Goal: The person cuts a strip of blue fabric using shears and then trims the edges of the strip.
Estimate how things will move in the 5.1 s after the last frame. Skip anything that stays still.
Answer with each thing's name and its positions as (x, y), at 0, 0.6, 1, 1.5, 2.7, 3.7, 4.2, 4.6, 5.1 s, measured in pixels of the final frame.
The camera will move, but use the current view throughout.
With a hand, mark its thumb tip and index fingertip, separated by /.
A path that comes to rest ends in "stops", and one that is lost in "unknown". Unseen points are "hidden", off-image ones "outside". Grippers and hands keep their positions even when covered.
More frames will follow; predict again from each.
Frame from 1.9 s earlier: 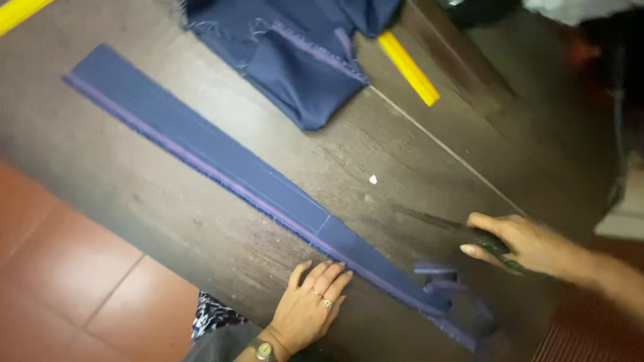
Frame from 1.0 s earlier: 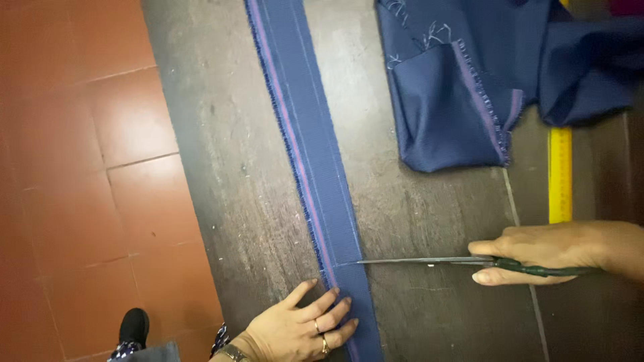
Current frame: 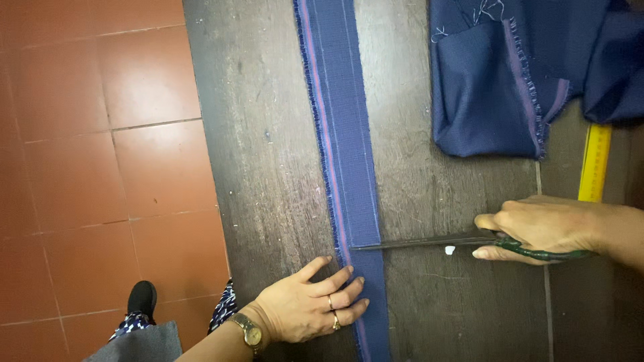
green-handled shears: (481, 240) (482, 240) (519, 280) outside outside (371, 339) (371, 328) stops
blue fabric strip: (342, 126) (342, 126) (340, 125) (351, 130) (343, 103) (339, 98) (342, 96) (337, 97) (331, 100)
long purple-edged fabric offcut: hidden hidden hidden hidden (367, 343) (348, 339) (348, 338) (344, 343) (340, 342)
left hand: (342, 323)/(365, 306) (343, 322)/(364, 305) (337, 326)/(366, 304) (358, 328)/(386, 319) (366, 305)/(363, 310) (353, 313)/(348, 310) (348, 317)/(345, 309) (339, 314)/(341, 306) (333, 312)/(338, 305)
right hand: (476, 259)/(503, 243) (477, 254)/(514, 236) (517, 304)/(544, 293) outside outside outside/(377, 338) (367, 352)/(380, 332) outside/(377, 333) (364, 354)/(374, 323)

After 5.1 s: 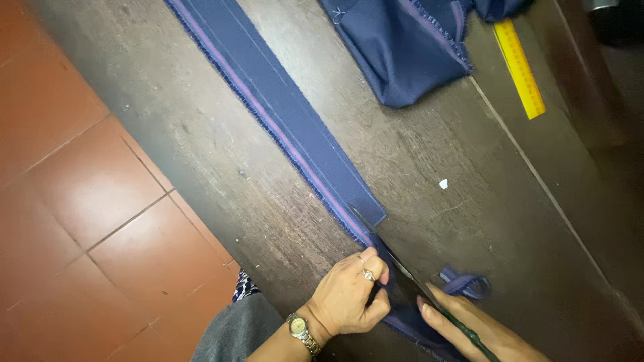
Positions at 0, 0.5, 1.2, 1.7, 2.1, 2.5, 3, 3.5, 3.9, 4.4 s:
green-handled shears: (420, 288) (423, 292) (426, 296) (427, 297) (426, 299) (421, 299) (419, 302) (421, 301) (421, 302) (412, 290)
blue fabric strip: (280, 116) (281, 115) (284, 113) (282, 117) (282, 100) (277, 97) stops
long purple-edged fabric offcut: (401, 312) (398, 314) (383, 309) (372, 308) (368, 296) stops
left hand: (380, 291)/(382, 282) (376, 292)/(379, 281) (385, 257)/(370, 267) (366, 250)/(349, 239) (351, 247)/(349, 250) stops
right hand: (425, 310)/(419, 281) (430, 315)/(411, 278) (418, 305)/(392, 286) (420, 309)/(405, 305) (418, 309)/(428, 330) (415, 312)/(416, 328) (415, 314)/(412, 297) (416, 317)/(405, 317) (414, 313)/(424, 337) (408, 303)/(394, 285)

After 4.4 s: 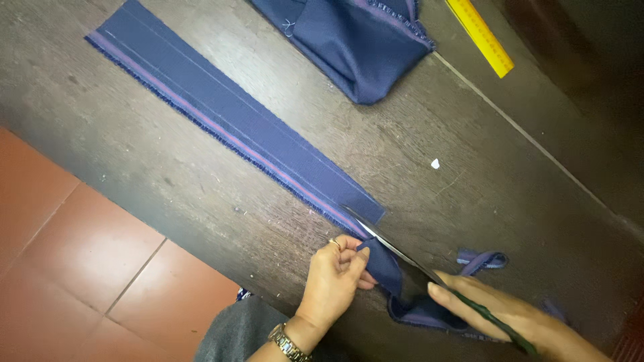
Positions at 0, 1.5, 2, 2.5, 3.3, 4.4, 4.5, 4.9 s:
green-handled shears: (433, 277) (400, 252) (400, 253) (381, 235) (376, 234) (355, 215) (358, 217) (331, 194)
long purple-edged fabric offcut: (392, 292) (388, 283) (385, 282) (363, 250) (355, 239) (328, 223) (328, 223) (319, 208)
left hand: (368, 250)/(365, 256) (368, 252)/(364, 256) (368, 255)/(363, 256) (279, 187)/(281, 189) (292, 190)/(297, 198) (293, 193)/(296, 200) stops
right hand: (433, 291)/(414, 275) (393, 261)/(400, 284) (393, 265)/(415, 281) (381, 247)/(401, 263) (377, 248)/(399, 268) (346, 225)/(352, 253) (355, 227)/(370, 252) (324, 205)/(342, 230)

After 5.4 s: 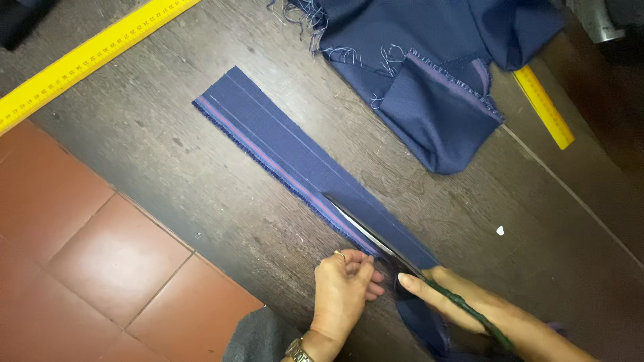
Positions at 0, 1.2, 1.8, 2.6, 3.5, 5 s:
green-handled shears: (411, 269) (399, 255) (381, 247) (382, 247) (364, 233) (339, 207)
blue fabric strip: (326, 179) (321, 178) (316, 174) (317, 175) (309, 165) (308, 161)
long purple-edged fabric offcut: (390, 271) (357, 237) (337, 222) (330, 218) (317, 208) (297, 192)
left hand: (370, 258)/(372, 263) (263, 205)/(273, 181) (240, 175)/(253, 147) (239, 179)/(253, 148) (237, 181)/(252, 150) (203, 152)/(215, 115)
right hand: (401, 278)/(421, 302) (440, 322)/(405, 276) (376, 258)/(391, 279) (374, 257)/(404, 273) (352, 242)/(379, 260) (330, 214)/(333, 224)

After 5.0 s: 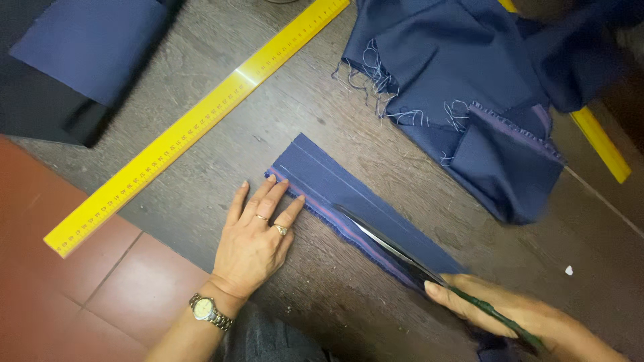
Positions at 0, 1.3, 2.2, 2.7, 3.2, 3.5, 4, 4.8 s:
green-handled shears: (431, 276) (391, 245) (374, 236) (448, 263) outside outside outside outside
blue fabric strip: (377, 216) (372, 209) (368, 205) (373, 213) (397, 235) stops
long purple-edged fabric offcut: (394, 269) (368, 247) (355, 236) (390, 260) (400, 270) (406, 280) (400, 307) outside
left hand: (290, 229)/(304, 197) (285, 215)/(284, 186) (280, 213)/(277, 198) (286, 214)/(285, 202) (379, 281)/(381, 255) (450, 351)/(452, 328) (456, 351)/(448, 344) outside
right hand: (431, 290)/(420, 288) (379, 257)/(402, 278) (358, 243)/(384, 266) (432, 270)/(458, 295) outside outside outside outside

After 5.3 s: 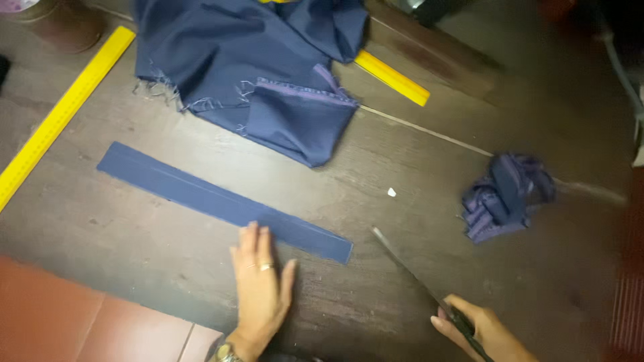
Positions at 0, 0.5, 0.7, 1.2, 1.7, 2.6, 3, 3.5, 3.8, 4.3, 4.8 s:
green-handled shears: (438, 300) (460, 293) (448, 284) (428, 273) (427, 273) (412, 269) (409, 269) (399, 269) (388, 263) stops
left hand: (292, 261)/(265, 229) (324, 255)/(274, 230) (331, 254)/(281, 227) stops
right hand: (429, 315)/(451, 330) (475, 294)/(472, 334) (450, 283)/(457, 317) (428, 284)/(426, 263) (425, 284)/(445, 296) (409, 278)/(424, 289) (408, 279)/(431, 290) (396, 278)/(412, 294) (381, 271)/(397, 283) (379, 274)/(400, 284) (379, 275)/(404, 283)

